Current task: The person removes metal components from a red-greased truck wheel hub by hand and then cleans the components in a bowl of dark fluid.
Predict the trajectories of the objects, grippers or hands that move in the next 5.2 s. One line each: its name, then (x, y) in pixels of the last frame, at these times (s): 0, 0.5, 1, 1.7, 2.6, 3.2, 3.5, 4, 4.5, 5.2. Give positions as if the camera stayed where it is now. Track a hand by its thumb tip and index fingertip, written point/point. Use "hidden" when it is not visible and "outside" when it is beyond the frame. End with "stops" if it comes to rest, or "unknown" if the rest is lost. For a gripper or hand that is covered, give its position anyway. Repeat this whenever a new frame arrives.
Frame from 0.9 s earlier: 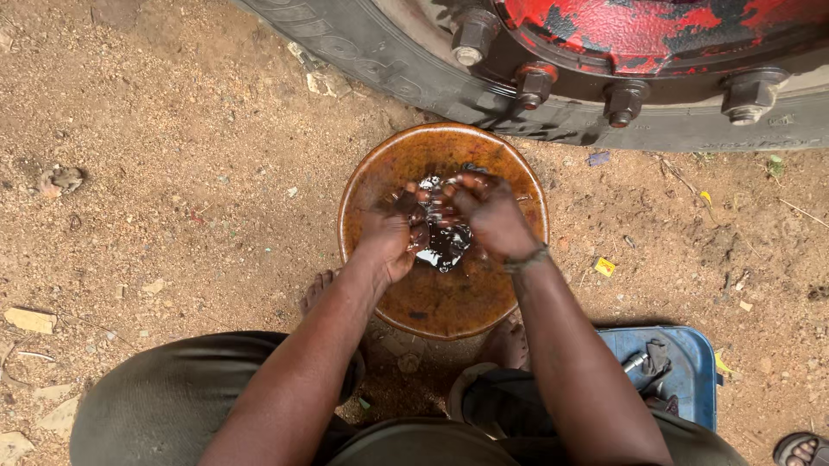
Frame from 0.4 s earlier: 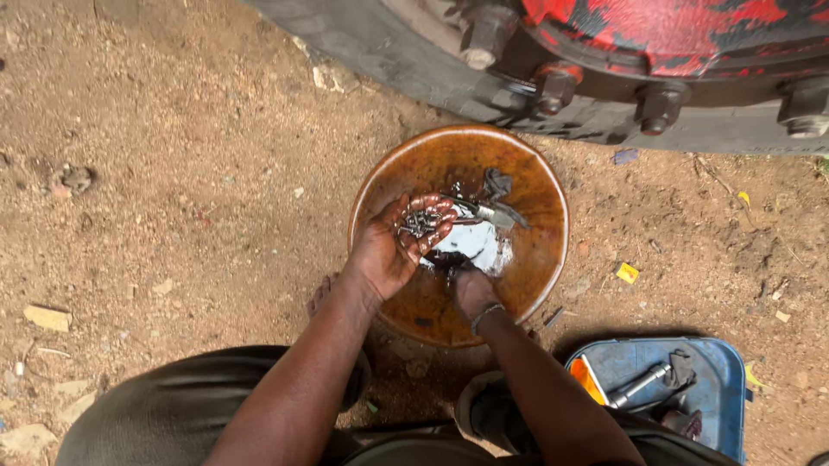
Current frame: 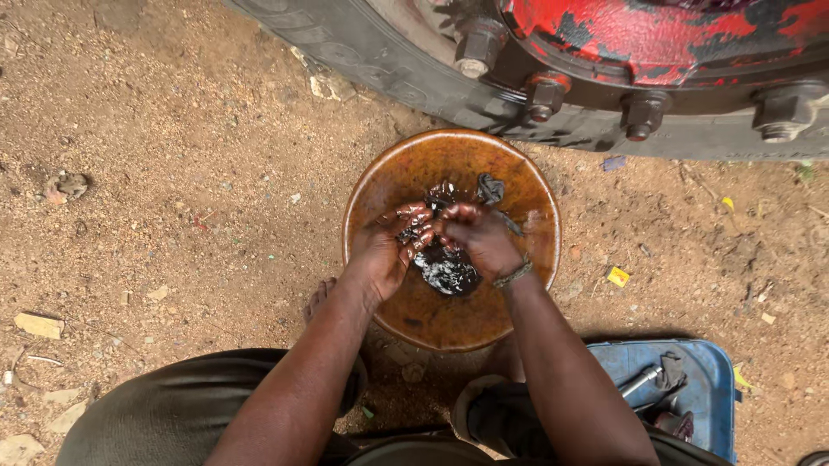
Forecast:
handful of small metal rollers: (411, 232) (402, 236) (394, 229) (408, 224) (454, 214) (467, 232) (458, 233) (439, 222) (437, 219) (387, 226)
small dark grey rag: (490, 189) (486, 193) (487, 206) (436, 276) (437, 300) (437, 300) (437, 300) (437, 300) (437, 300) (440, 276)
small brush with metal ferrule: (496, 217) (496, 217) (471, 214) (455, 235) (388, 257) (388, 257) (388, 257) hidden hidden hidden
left hand: (406, 210)/(420, 205) (403, 205)/(416, 205) (383, 189)/(395, 208) (403, 194)/(419, 198) (454, 193)/(470, 199) (455, 200)/(473, 218) (456, 202)/(469, 205) (434, 188)/(448, 198) (429, 182)/(455, 198) (367, 187)/(387, 206)
right hand: (438, 231)/(438, 227) (495, 189)/(495, 182) (477, 211)/(486, 204) (446, 264)/(456, 264) (488, 226)/(478, 213) (517, 228)/(499, 241) (517, 256)/(513, 247) (512, 248)/(504, 274) (494, 265)/(500, 251) (462, 280)/(481, 247)

